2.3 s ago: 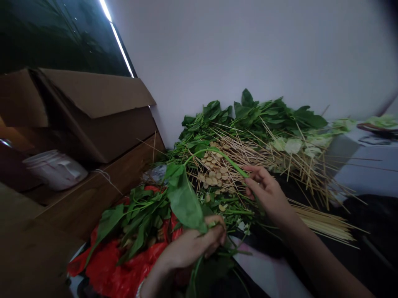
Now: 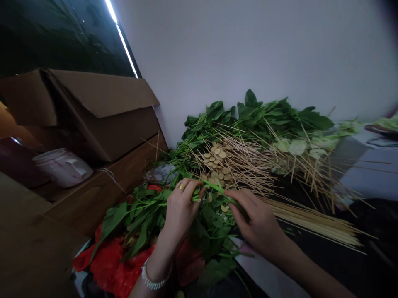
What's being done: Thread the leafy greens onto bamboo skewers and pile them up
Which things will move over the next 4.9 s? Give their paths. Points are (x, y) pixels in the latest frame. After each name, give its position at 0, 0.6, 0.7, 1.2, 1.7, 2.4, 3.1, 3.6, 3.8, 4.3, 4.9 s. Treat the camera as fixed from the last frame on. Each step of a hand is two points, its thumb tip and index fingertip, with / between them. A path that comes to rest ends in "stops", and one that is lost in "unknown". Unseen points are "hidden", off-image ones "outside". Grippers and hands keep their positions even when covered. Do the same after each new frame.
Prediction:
leafy green stalk: (210, 185) (214, 181) (220, 174) (221, 176) (225, 194) (224, 210) (233, 199) (219, 203) (158, 163) (147, 176) (147, 176)
leafy green stalk: hidden hidden hidden hidden hidden hidden hidden hidden hidden (161, 189) (191, 168)
left hand: (203, 189)/(204, 186) (185, 181)/(189, 187) (178, 178)/(182, 183) (250, 259)/(243, 216) (216, 200)/(222, 186) (219, 217)/(222, 224) (231, 213)/(235, 199) (225, 213)/(228, 217) (168, 173)/(169, 172) (169, 178)/(168, 177) (182, 168)/(193, 162)
right hand: (234, 204)/(222, 195) (237, 202)/(224, 193) (243, 195)/(232, 187) (243, 192)/(237, 179) (237, 198)/(227, 183) (235, 220)/(229, 222) (242, 191)/(239, 200) (234, 198)/(225, 188) (238, 194)/(229, 185) (237, 196)/(229, 188) (244, 187)/(236, 178)

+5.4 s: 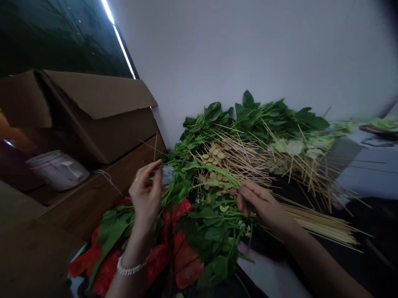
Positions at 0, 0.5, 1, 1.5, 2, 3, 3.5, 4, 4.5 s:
leafy green stalk: (202, 167) (207, 168) (204, 184) (201, 181) (200, 190) (208, 188) (212, 192) (215, 196) (215, 198)
left hand: (164, 171)/(163, 161) (201, 192)/(208, 183) (193, 190)/(196, 199) (168, 179)/(169, 175) (182, 189)/(187, 182) (171, 187)/(175, 193) (205, 194)/(207, 190) (209, 200)/(211, 197) (197, 191)/(199, 198)
right hand: (237, 187)/(236, 199) (236, 189)/(236, 200) (231, 201)/(225, 205) (235, 200)/(226, 197) (236, 200)/(227, 193) (238, 196)/(230, 195) (234, 199)/(227, 197) (233, 200)/(226, 198) (230, 202)/(225, 205)

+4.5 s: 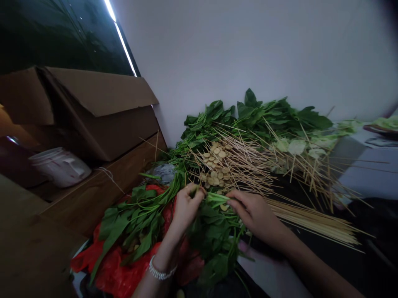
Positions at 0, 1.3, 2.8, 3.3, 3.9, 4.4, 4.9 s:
thin green stem with small leaf: hidden hidden (214, 177) (209, 177) (216, 190) (214, 193) (215, 206)
left hand: (197, 189)/(199, 197) (218, 209)/(223, 203) (190, 190)/(185, 180) (191, 191)/(182, 178) (182, 196)/(190, 181) (198, 197)/(202, 195) (178, 185)/(185, 189)
right hand: (230, 200)/(226, 203) (229, 201)/(226, 202) (240, 185)/(230, 189) (239, 187)/(232, 193) (235, 191)/(231, 196) (233, 196)/(230, 200) (229, 207)/(226, 212)

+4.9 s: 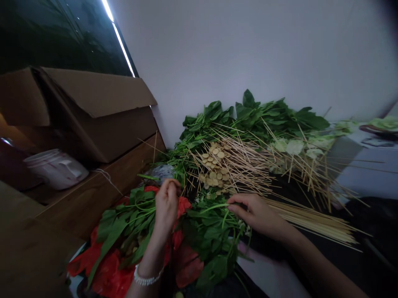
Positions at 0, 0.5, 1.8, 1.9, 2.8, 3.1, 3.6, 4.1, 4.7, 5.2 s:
thin green stem with small leaf: (215, 207) (224, 214) hidden hidden hidden hidden hidden hidden hidden hidden
branching leafy green stalk: hidden hidden (154, 199) (153, 200) (197, 193) (200, 194) (189, 199) (203, 171) (204, 166) (210, 160)
left hand: (178, 186)/(185, 189) (221, 217)/(223, 216) (174, 186)/(170, 186) (173, 190)/(170, 189) (198, 190)/(208, 179) (204, 195)/(207, 184) (214, 201)/(218, 202) (187, 197)/(189, 190) (187, 180)/(190, 170) (197, 193)/(199, 193)
right hand: (229, 207)/(226, 212) (227, 215)/(228, 219) (237, 196)/(230, 190) (237, 196)/(230, 191) (232, 200)/(226, 200) (231, 201)/(225, 199) (229, 209)/(221, 204) (242, 184)/(238, 181) (242, 184)/(239, 182) (246, 179)/(243, 180)

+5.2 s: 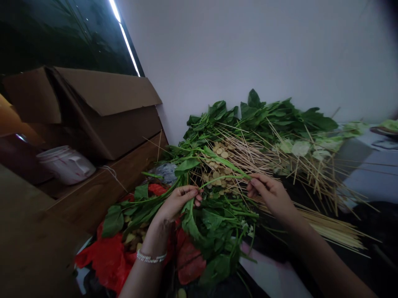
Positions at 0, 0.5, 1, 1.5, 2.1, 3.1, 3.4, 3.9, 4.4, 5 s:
branching leafy green stalk: (215, 160) (215, 159) (215, 160) (213, 165) (205, 181) (218, 158) (216, 164) (212, 176) (211, 187) (214, 191)
left hand: (201, 191)/(203, 192) (203, 195)/(205, 197) (200, 197)/(202, 200) (163, 204)/(165, 214) (216, 195)/(217, 193) (175, 176)/(181, 175) (188, 171)/(193, 162) (209, 189)/(214, 190) (179, 177)/(182, 176) (190, 181)/(191, 176)
right hand: (250, 179)/(247, 180) (250, 179)/(247, 181) (250, 179)/(246, 179) (245, 183)/(242, 184) (233, 197)/(230, 195) (245, 185)/(244, 191) (241, 191)/(240, 194) (233, 199)/(232, 200) (238, 198)/(232, 197) (251, 198)/(242, 196)

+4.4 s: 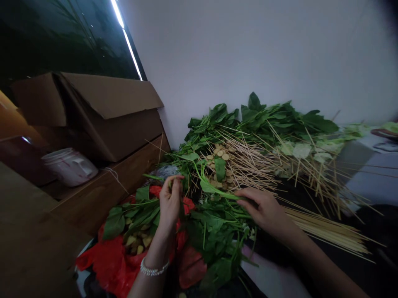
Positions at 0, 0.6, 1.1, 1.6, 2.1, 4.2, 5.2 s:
branching leafy green stalk: (211, 190) (215, 193) (215, 195) (216, 198) (219, 199) (221, 169) (216, 183)
left hand: (180, 179)/(183, 178) (190, 184)/(192, 179) (178, 186)/(183, 190) (204, 195)/(205, 187) (203, 197)/(209, 194) (154, 181)/(153, 184) (196, 185)/(196, 182)
right hand: (239, 201)/(233, 200) (251, 201)/(242, 198) (253, 199)/(245, 197) (248, 202)/(240, 202) (244, 204)/(235, 201) (248, 188)/(247, 191) (236, 201)/(237, 207)

